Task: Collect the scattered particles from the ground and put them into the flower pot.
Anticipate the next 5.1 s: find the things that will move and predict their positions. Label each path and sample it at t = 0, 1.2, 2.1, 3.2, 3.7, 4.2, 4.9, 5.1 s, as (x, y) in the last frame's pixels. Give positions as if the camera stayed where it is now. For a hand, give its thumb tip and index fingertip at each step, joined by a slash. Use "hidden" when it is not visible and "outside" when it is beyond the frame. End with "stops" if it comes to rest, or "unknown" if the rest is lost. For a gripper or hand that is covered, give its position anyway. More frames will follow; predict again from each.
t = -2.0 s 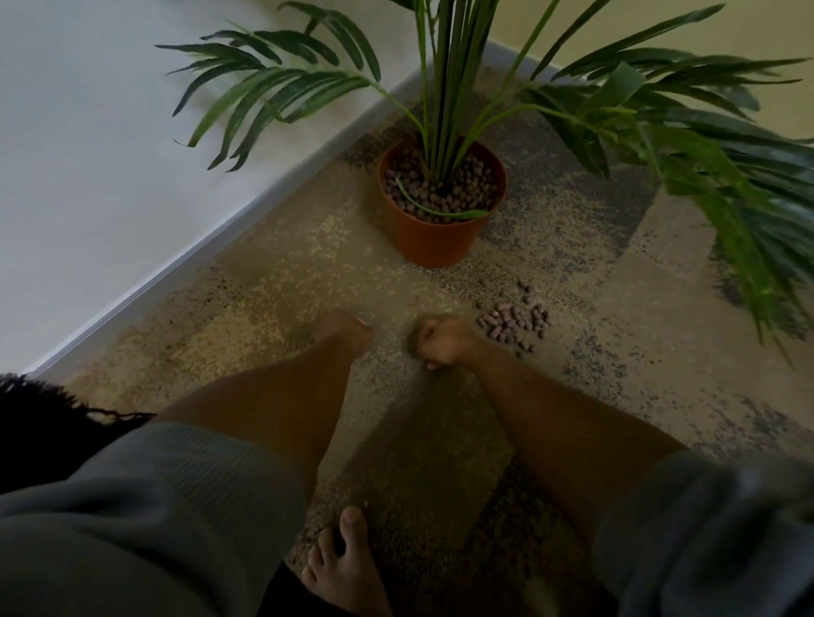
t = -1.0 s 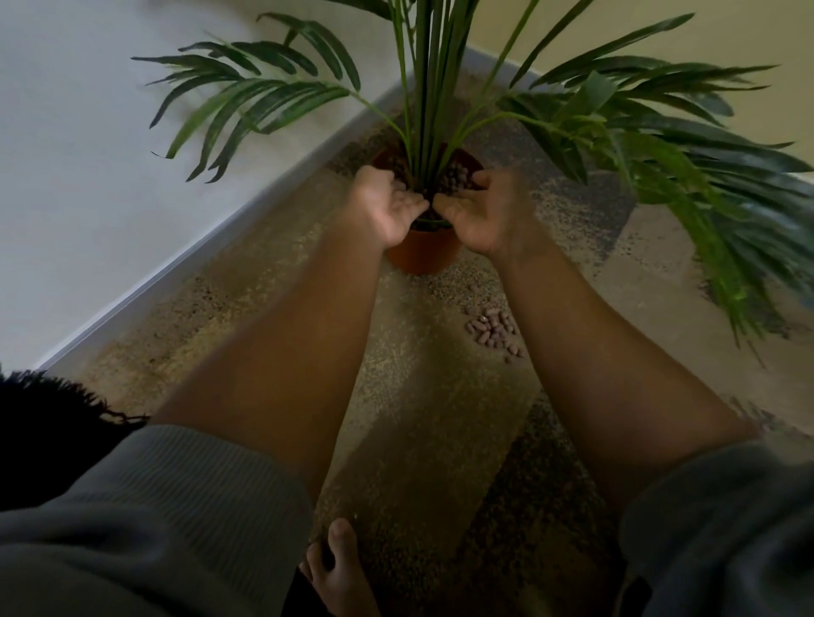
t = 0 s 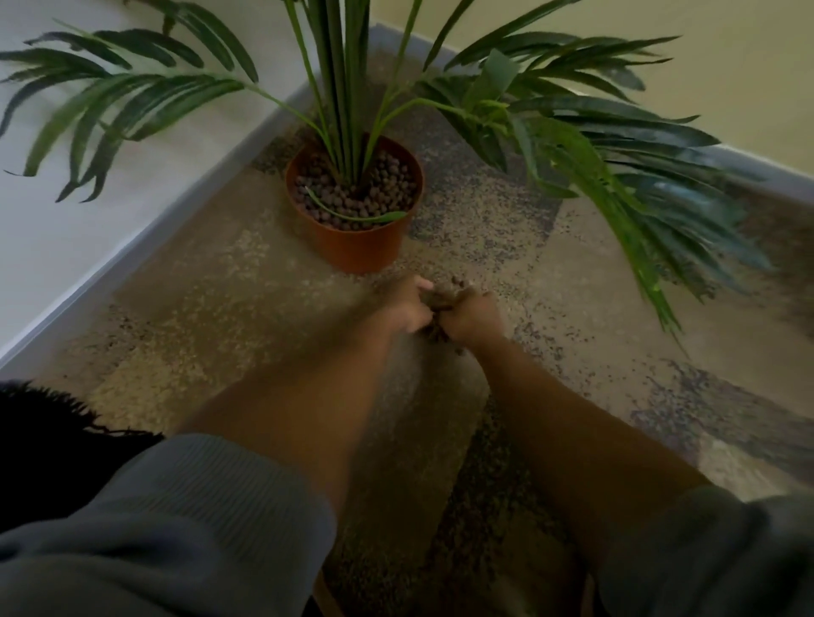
handful of brown clay pebbles: (439, 321) (431, 332) (425, 328) (357, 197) hidden hidden hidden hidden
left hand: (425, 319)/(431, 290) (416, 347)/(412, 335) (403, 319)/(408, 318) (302, 182)/(331, 187) (377, 272)/(383, 264) (408, 346)/(417, 312) (400, 348)/(408, 328) (401, 344)/(407, 325)
right hand: (443, 310)/(459, 304) (440, 335)/(439, 335) (451, 307)/(444, 300) (398, 183)/(371, 178) (429, 246)/(420, 244) (410, 345)/(411, 316) (414, 335)/(413, 319) (418, 330)/(416, 320)

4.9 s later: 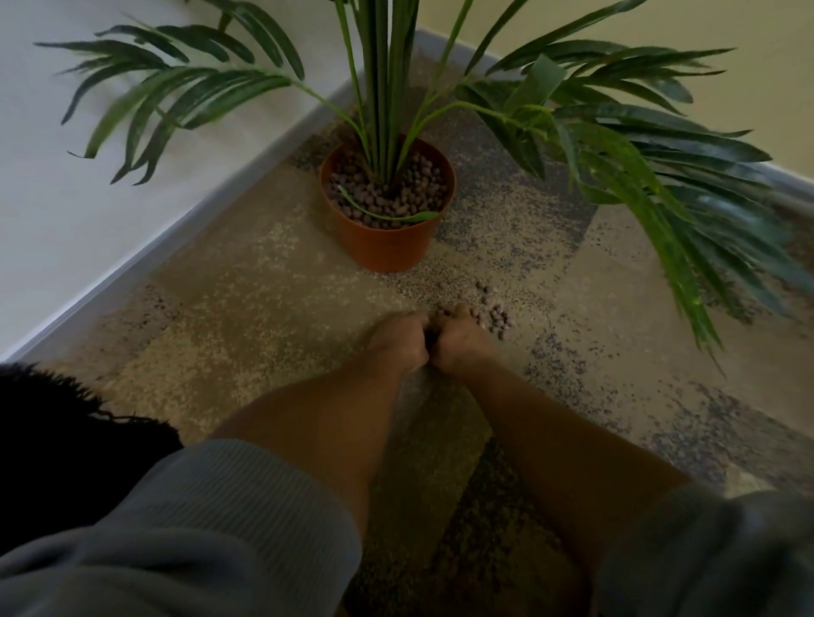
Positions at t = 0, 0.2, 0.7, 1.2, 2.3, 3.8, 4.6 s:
handful of brown clay pebbles: (432, 335) (432, 334) (450, 325) (432, 272) hidden hidden hidden
left hand: (420, 348)/(429, 329) (421, 345)/(428, 327) (407, 313)/(421, 307) (329, 279)/(345, 256) (404, 193)/(429, 192) (448, 339)/(443, 323) (443, 317)/(452, 315)
right hand: (434, 337)/(434, 321) (439, 332)/(437, 322) (449, 310)/(447, 307) (444, 253)/(417, 244) (453, 204)/(444, 201) (477, 322)/(478, 314) (475, 323)/(478, 312)

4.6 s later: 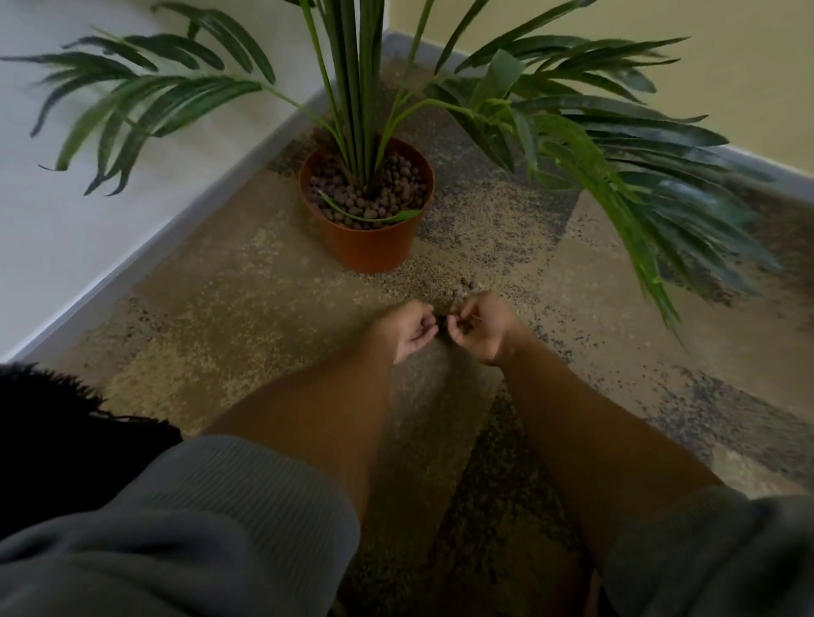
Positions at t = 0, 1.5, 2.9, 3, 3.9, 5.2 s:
handful of brown clay pebbles: (445, 324) (389, 196) hidden hidden hidden hidden
handful of brown clay pebbles: hidden (447, 320) (445, 311) (445, 312) (434, 315) (388, 195)
left hand: (430, 315)/(438, 312) (338, 184)/(365, 179) (437, 326)/(438, 318) (436, 327)/(438, 325) (414, 306)/(424, 301) (334, 180)/(365, 191)
right hand: (461, 319)/(463, 307) (426, 184)/(415, 189) (439, 315)/(449, 305) (439, 314)/(448, 305) (445, 318)/(446, 321) (429, 165)/(387, 169)

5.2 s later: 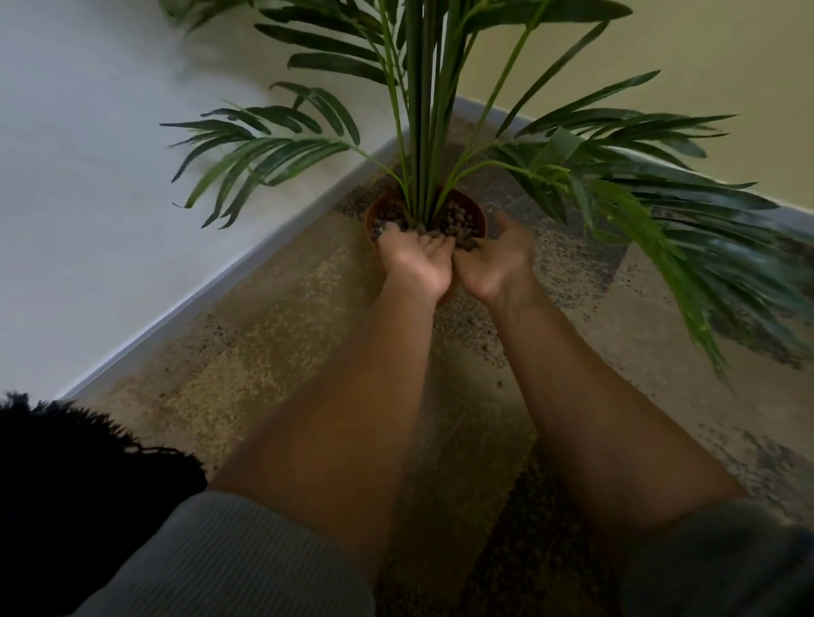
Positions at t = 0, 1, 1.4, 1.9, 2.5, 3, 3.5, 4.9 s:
handful of brown clay pebbles: hidden (500, 342) (500, 342) (501, 343) (493, 347) (495, 358) (478, 339) hidden
left hand: (399, 224)/(424, 234) (474, 302)/(482, 291) (491, 347)/(479, 309) (490, 353)/(492, 310) (482, 351)/(492, 344) (485, 365)/(493, 360) (473, 321)/(490, 323) (417, 236)/(435, 229)
right hand: (485, 214)/(446, 215) (510, 316)/(506, 320) (504, 344)/(521, 338) (496, 351)/(514, 330) (492, 354)/(489, 346) (494, 375)/(493, 365) (502, 333)/(497, 328) (505, 238)/(491, 230)

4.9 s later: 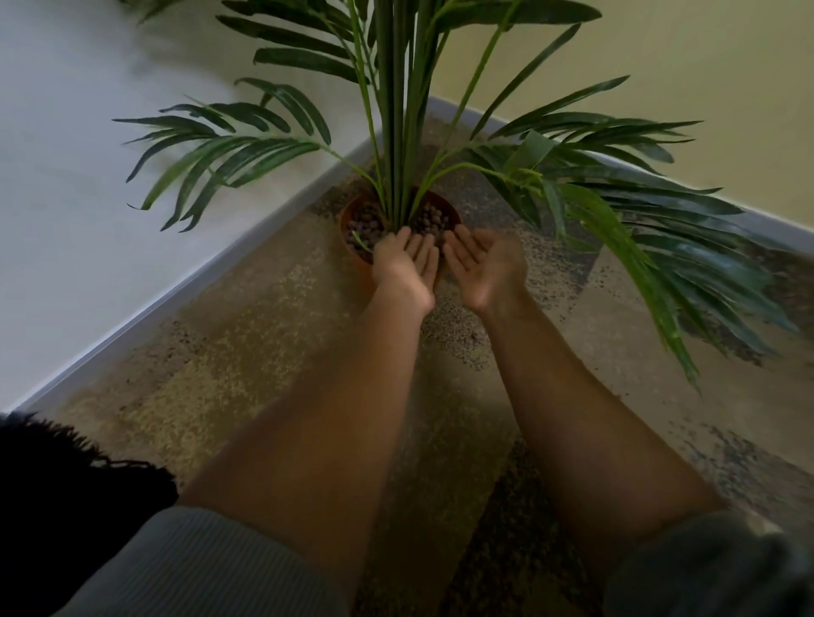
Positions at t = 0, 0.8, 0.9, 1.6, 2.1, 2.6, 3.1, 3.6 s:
handful of brown clay pebbles: hidden (487, 328) (487, 328) (481, 337) (474, 339) (459, 336) (463, 345) (464, 277)
left hand: (392, 239)/(410, 232) (468, 342)/(471, 321) (471, 350)/(470, 324) (474, 348)/(475, 342) (467, 341)/(471, 337) (446, 323)/(458, 323) (405, 337)/(423, 329) (367, 285)/(374, 285)
right hand: (480, 241)/(466, 233) (500, 346)/(500, 347) (499, 342)/(504, 340) (489, 325)/(486, 321) (486, 327)/(480, 325) (470, 329)/(465, 320) (472, 332)/(458, 331) (469, 263)/(458, 260)

